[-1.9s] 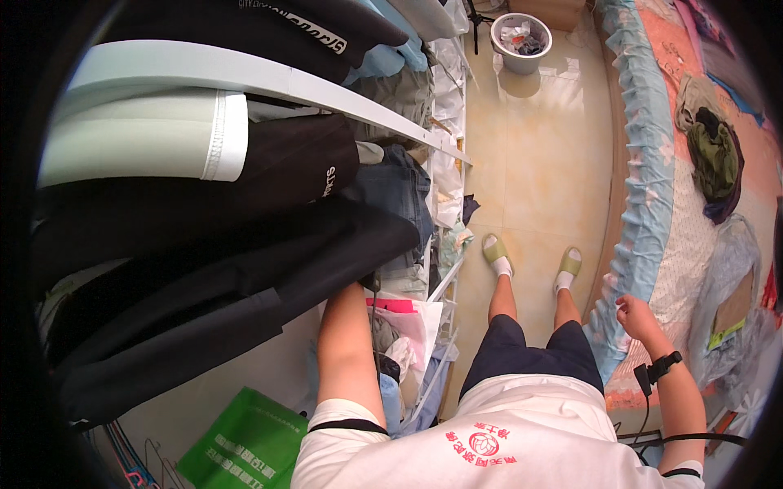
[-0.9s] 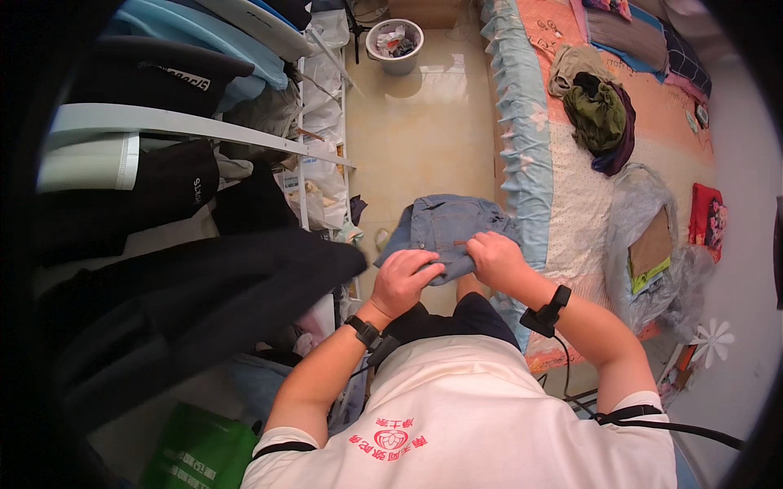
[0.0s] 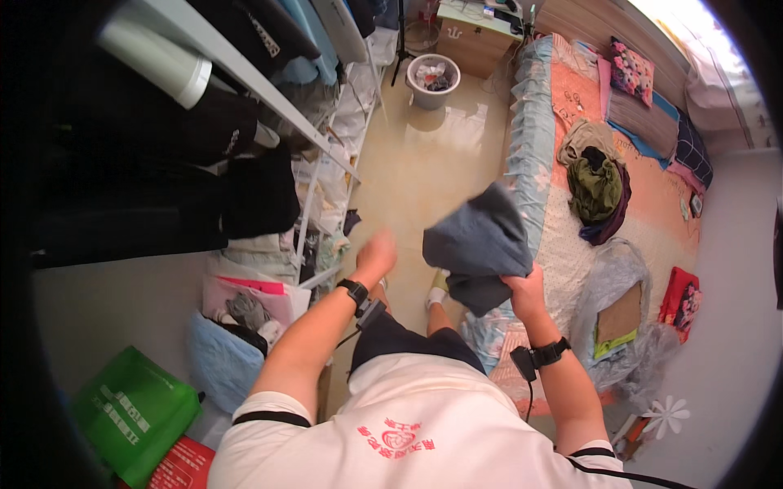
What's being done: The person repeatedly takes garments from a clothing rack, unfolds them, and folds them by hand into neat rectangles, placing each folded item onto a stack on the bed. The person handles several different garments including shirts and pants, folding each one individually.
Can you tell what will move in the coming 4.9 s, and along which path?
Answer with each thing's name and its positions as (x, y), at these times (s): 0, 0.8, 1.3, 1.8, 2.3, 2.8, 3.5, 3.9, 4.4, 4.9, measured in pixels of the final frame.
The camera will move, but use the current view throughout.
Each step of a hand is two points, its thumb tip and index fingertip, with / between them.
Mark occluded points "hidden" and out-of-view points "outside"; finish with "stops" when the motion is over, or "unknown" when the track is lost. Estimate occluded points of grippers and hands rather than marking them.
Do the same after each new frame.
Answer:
blue denim jeans: (481, 244) (486, 238) (498, 235) (478, 246) (507, 296) (526, 341) (603, 418) (626, 439) (624, 443) (641, 407)
left hand: (400, 243)/(393, 225) (412, 231)/(409, 231) (455, 227)/(471, 222) (478, 266)/(488, 247) (468, 287)/(478, 272) (506, 305)/(505, 304) (609, 400)/(611, 411) (636, 430)/(633, 453) (652, 420)/(654, 433) (671, 418)/(676, 420)
right hand: (500, 274)/(499, 258) (535, 223)/(517, 217) (549, 257)/(542, 240) (505, 265)/(518, 247) (530, 290)/(542, 275) (524, 382)/(540, 386) (608, 417)/(611, 422) (635, 424)/(634, 432) (639, 436)/(643, 443) (617, 393)/(616, 413)

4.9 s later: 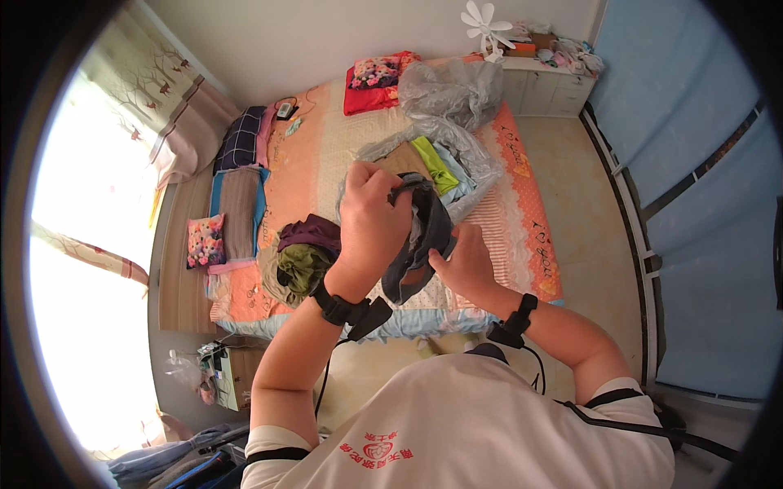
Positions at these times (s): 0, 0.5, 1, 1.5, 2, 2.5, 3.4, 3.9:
blue denim jeans: (417, 238) (435, 237) (470, 256) (520, 269) (546, 238) (537, 231) (501, 247) (493, 294)
left hand: (401, 190)/(396, 185) (369, 186)/(357, 184) (416, 237)/(408, 225) (526, 228)/(519, 214) (535, 228)/(527, 210) (512, 199)/(521, 189) (468, 305)/(468, 303) (473, 353)/(474, 351)
right hand: (427, 257)/(455, 234) (485, 233)/(490, 235) (522, 210)/(526, 202) (535, 233)/(535, 218) (572, 201)/(568, 194) (592, 216)/(591, 213) (557, 299)/(557, 290) (548, 340)/(547, 338)

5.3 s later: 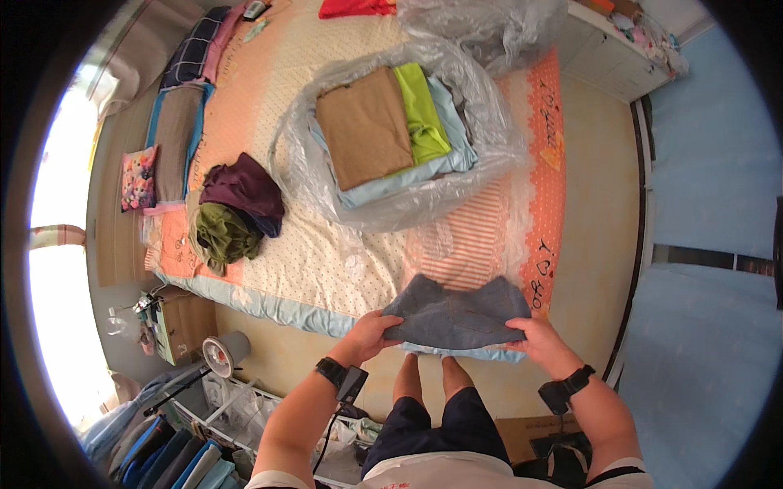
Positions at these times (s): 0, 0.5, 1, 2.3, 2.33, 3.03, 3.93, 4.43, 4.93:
blue denim jeans: (455, 314) (410, 127) (394, 128) stops
left hand: (399, 317)/(404, 317) (317, 180)/(323, 174) (384, 341)/(386, 336) (676, 158)/(678, 158) (680, 146)/(680, 144) (701, 105)/(697, 101) (754, 191)/(765, 176) (755, 220)/(764, 206) (757, 228)/(767, 219)
right hand: (508, 321)/(504, 310) (489, 149)/(489, 144) (552, 357)/(551, 360) unknown

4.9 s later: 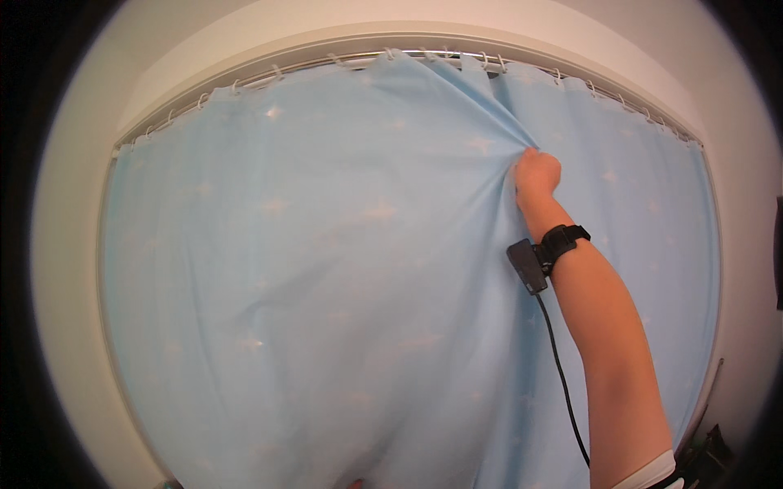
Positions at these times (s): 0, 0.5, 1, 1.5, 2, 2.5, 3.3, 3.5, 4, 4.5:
light blue star-patterned curtain panel: (312, 269) (338, 303) hidden hidden hidden hidden hidden hidden hidden hidden
left hand: outside/(359, 482) outside outside outside unknown
right hand: (509, 150)/(509, 164) (482, 370)/(498, 365) unknown

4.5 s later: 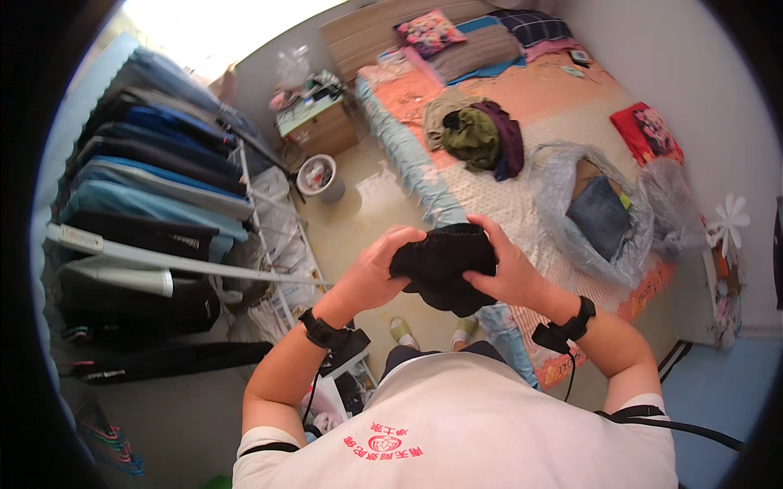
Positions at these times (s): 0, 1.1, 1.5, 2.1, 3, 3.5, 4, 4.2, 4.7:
black pants: (445, 265) (500, 218) (455, 217) (448, 233) (515, 145) (528, 167) (537, 160) (544, 139) (534, 177)
left hand: (409, 278)/(426, 242) (438, 174)/(489, 179) (447, 173)/(479, 148) (431, 191)/(445, 178) (379, 40)/(400, 33) (433, 48)/(417, 38) (479, 64)/(482, 47) (486, 54)/(491, 40) (446, 178)/(466, 167)
right hand: (469, 277)/(468, 217) (589, 205)/(596, 187) (487, 210)/(509, 148) (486, 222)/(491, 201) (632, 187)/(653, 196) (673, 205)/(686, 215) (658, 165)/(654, 159) (644, 131)/(639, 123) (606, 231)/(604, 223)

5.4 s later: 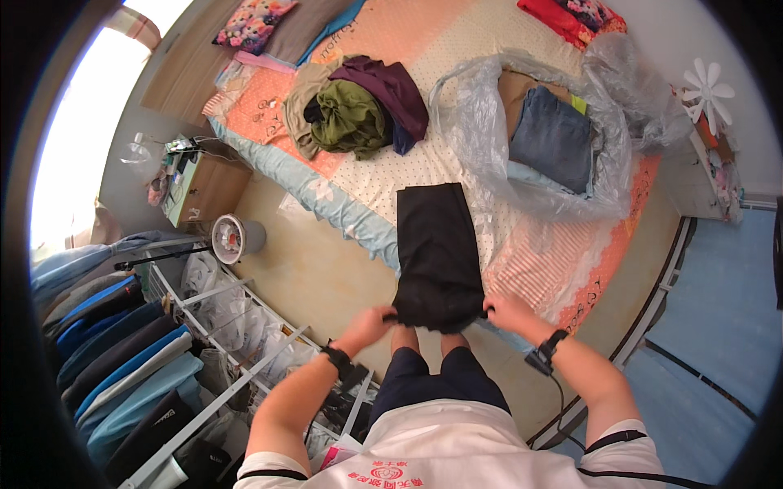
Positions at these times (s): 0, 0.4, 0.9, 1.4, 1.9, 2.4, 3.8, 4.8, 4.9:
black pants: (438, 257) (431, 230) (428, 233) (465, 267) (576, 124) (546, 131) stops
left hand: (394, 321)/(395, 314) (393, 239)/(375, 232) (401, 277)/(403, 276) (430, 233)/(438, 236) (546, 118)/(547, 127) (398, 268)/(397, 274) (320, 427)/(325, 428) (298, 440)/(299, 439) (299, 438)/(299, 438)
right hand: (490, 310)/(487, 306) (477, 239)/(493, 229) (461, 276)/(462, 274) (537, 261)/(527, 255) (636, 170)/(627, 167) (543, 286)/(542, 291) (473, 328)/(472, 324) (459, 348)/(461, 344) (459, 349)/(460, 345)

